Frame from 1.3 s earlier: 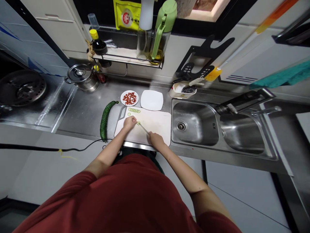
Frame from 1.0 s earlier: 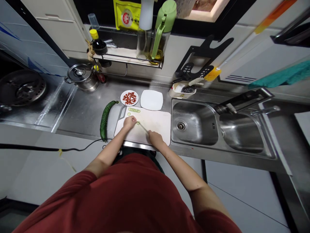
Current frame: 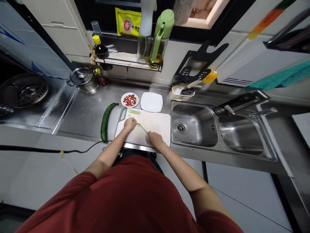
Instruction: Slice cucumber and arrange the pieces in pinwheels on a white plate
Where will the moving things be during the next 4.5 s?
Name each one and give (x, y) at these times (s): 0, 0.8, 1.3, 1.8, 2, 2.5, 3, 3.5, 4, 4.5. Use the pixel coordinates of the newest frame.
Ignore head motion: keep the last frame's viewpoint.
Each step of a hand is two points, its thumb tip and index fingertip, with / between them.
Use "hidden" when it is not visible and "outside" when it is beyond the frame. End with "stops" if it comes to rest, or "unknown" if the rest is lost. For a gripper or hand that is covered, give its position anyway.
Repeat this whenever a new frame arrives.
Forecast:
green-bladed kitchen knife: (145, 131) (147, 134) (153, 133) (156, 131) stops
round cucumber slice: (139, 125) (139, 125) (139, 124) (133, 121) (129, 119) (129, 117) hidden hidden hidden (129, 117)
round cucumber slice: (139, 113) (139, 113) (139, 113) (139, 113) (139, 113) (139, 113) (139, 113) (139, 113) (140, 113) (140, 124)
left hand: (136, 124)/(136, 123) (137, 125)/(137, 122) (138, 125)/(139, 124) (132, 121)/(132, 120) (128, 118)/(129, 117) (128, 117)/(128, 117) (138, 114)/(139, 111) (139, 113)/(139, 113) (140, 114)/(140, 114) (138, 124)/(139, 122)
right hand: (152, 136)/(150, 136) (155, 141)/(152, 139) (156, 139)/(157, 139) stops

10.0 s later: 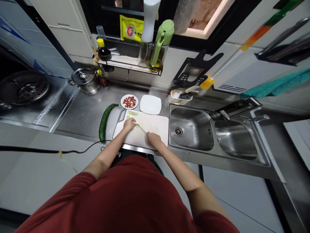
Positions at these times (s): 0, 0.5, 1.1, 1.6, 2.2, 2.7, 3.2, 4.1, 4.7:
green-bladed kitchen knife: (144, 131) (145, 133) (151, 131) stops
round cucumber slice: (137, 125) (138, 125) (138, 125) (138, 125) (129, 120) (128, 119) (128, 119) hidden hidden
round cucumber slice: (136, 114) (136, 114) (136, 114) (136, 114) (136, 114) (136, 114) (136, 114) (137, 114) (138, 123)
left hand: (136, 124)/(135, 122) (136, 124)/(135, 122) (137, 126)/(137, 124) (137, 126)/(137, 125) (128, 120)/(128, 120) (126, 119)/(127, 118) (126, 118)/(128, 117) (136, 114)/(137, 114) (137, 123)/(136, 124)
right hand: (151, 137)/(149, 136) (152, 139)/(150, 138) (154, 139)/(155, 137) (156, 138)/(158, 134) (155, 137)/(157, 135) stops

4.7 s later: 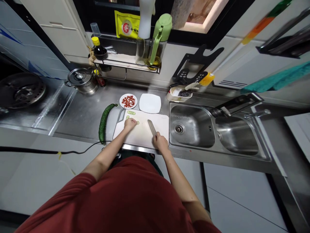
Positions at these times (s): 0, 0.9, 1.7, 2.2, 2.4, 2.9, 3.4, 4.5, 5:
green-bladed kitchen knife: (153, 129) (145, 132) stops
right hand: (156, 137)/(157, 136) (150, 139)/(149, 137) (149, 139)/(147, 137) (150, 137)/(147, 135) stops

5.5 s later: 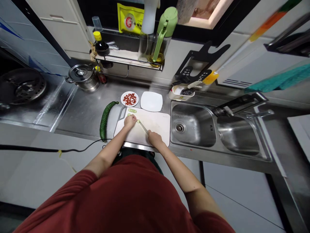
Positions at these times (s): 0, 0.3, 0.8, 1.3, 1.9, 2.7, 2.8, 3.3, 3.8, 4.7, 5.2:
green-bladed kitchen knife: (145, 129) (144, 127) (144, 126) (146, 131) (154, 129) stops
round cucumber slice: (138, 121) (138, 121) (138, 121) (140, 121) (137, 122) (128, 118) (128, 118) (128, 117) hidden hidden hidden
left hand: (136, 120)/(136, 119) (136, 120)/(136, 119) (137, 122)/(137, 120) (138, 122)/(138, 120) (136, 122)/(135, 122) (126, 119)/(127, 118) (126, 119)/(127, 119) (128, 117)/(127, 116) (135, 112)/(136, 110) (135, 113)/(136, 111) (137, 116)/(138, 114)
right hand: (152, 136)/(149, 134) (150, 134)/(148, 132) (150, 133)/(148, 132) (154, 138)/(151, 136) (157, 136)/(158, 135) stops

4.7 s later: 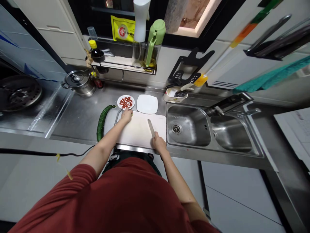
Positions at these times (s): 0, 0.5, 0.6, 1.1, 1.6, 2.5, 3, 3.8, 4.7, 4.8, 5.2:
green-bladed kitchen knife: (152, 129) (151, 129) (152, 129) (152, 129) (144, 131) (142, 131) (141, 130) (141, 130) (141, 129) (141, 129) (143, 131)
round cucumber slice: (132, 115) (134, 118) (135, 121) stops
left hand: (132, 115)/(133, 114) (134, 119)/(134, 117) (135, 121)/(136, 118) (135, 121)/(137, 120) (133, 121)/(134, 120) stops
right hand: (155, 138)/(155, 135) (155, 138)/(155, 135) (155, 138)/(154, 135) (155, 138)/(154, 135) (148, 139)/(147, 136) (149, 140)/(146, 137) (148, 139)/(145, 135) (148, 138)/(145, 135) (148, 137)/(145, 133) (148, 137)/(144, 133) (150, 140)/(146, 136)

